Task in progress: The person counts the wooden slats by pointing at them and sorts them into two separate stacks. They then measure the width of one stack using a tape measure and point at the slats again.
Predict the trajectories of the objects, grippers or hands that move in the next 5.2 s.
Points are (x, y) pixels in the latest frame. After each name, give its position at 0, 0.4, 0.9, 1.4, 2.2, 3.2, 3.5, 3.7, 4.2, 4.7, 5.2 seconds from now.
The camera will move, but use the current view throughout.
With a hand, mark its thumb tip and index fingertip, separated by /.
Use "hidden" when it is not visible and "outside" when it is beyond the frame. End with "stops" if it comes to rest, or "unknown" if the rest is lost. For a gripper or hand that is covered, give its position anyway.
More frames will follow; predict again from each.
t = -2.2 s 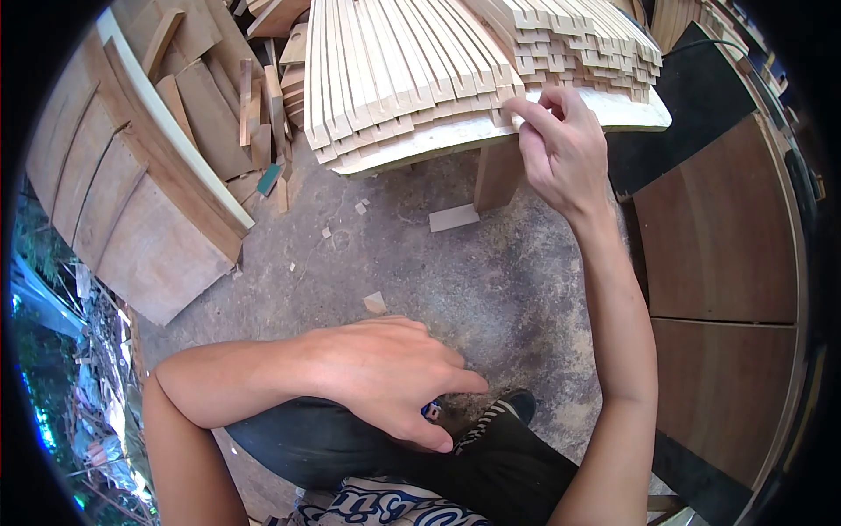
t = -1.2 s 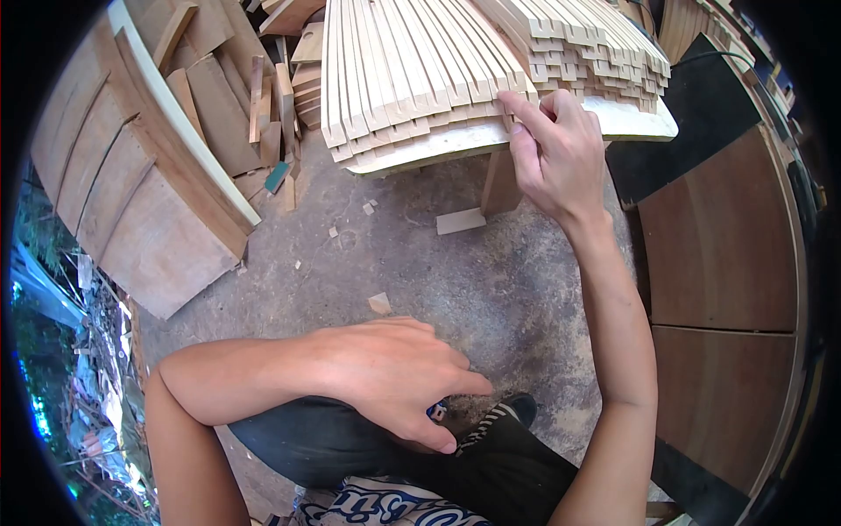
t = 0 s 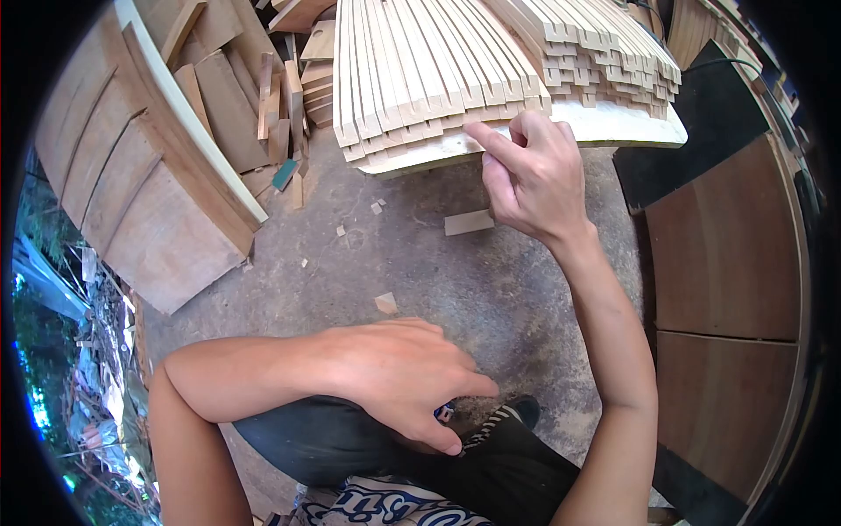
left hand: (449, 441)/(486, 385) (449, 442)/(485, 384) (444, 442)/(482, 386) (442, 443)/(481, 387) (440, 443)/(477, 388) (423, 443)/(465, 390) stops
right hand: (494, 157)/(476, 131) (492, 139)/(476, 108) (475, 150)/(455, 125) (463, 164)/(445, 140) (445, 156)/(429, 124) (428, 165)/(411, 136) (426, 174)/(413, 149) (423, 179)/(410, 151) (408, 179)/(389, 145) (394, 167)/(373, 131) (396, 193)/(378, 162)

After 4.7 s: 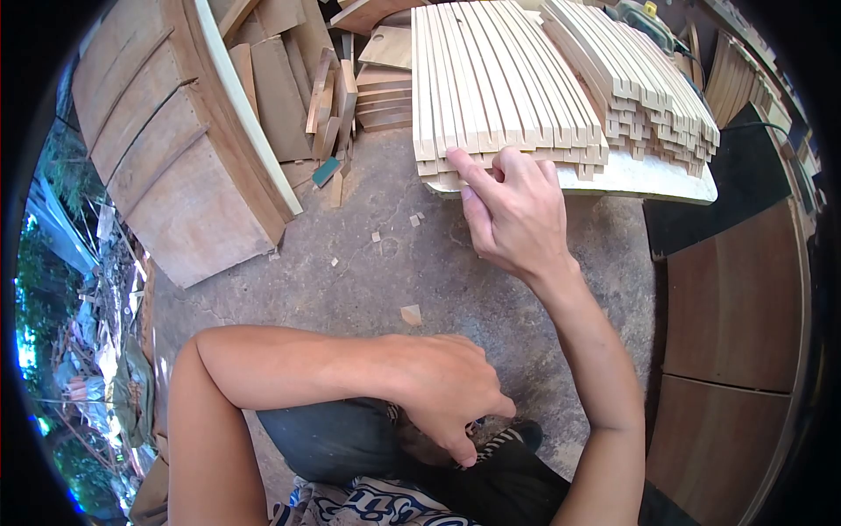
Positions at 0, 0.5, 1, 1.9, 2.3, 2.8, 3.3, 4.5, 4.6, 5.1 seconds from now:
small blue tape measure: (470, 429) (470, 428) (469, 429) (512, 419) (528, 403) (511, 401) (514, 392) (495, 400) stops
left hand: (460, 451)/(500, 406) (459, 450)/(500, 405) (458, 450)/(499, 405) (493, 458)/(539, 403) (507, 443)/(541, 391) (491, 443)/(525, 392) (495, 433)/(526, 382) (492, 443)/(520, 390) (493, 442)/(521, 389) (500, 437)/(525, 384)
right hand: (471, 191)/(459, 154) (466, 214)/(456, 182) (446, 216)/(432, 176) (632, 169)/(652, 181) unknown

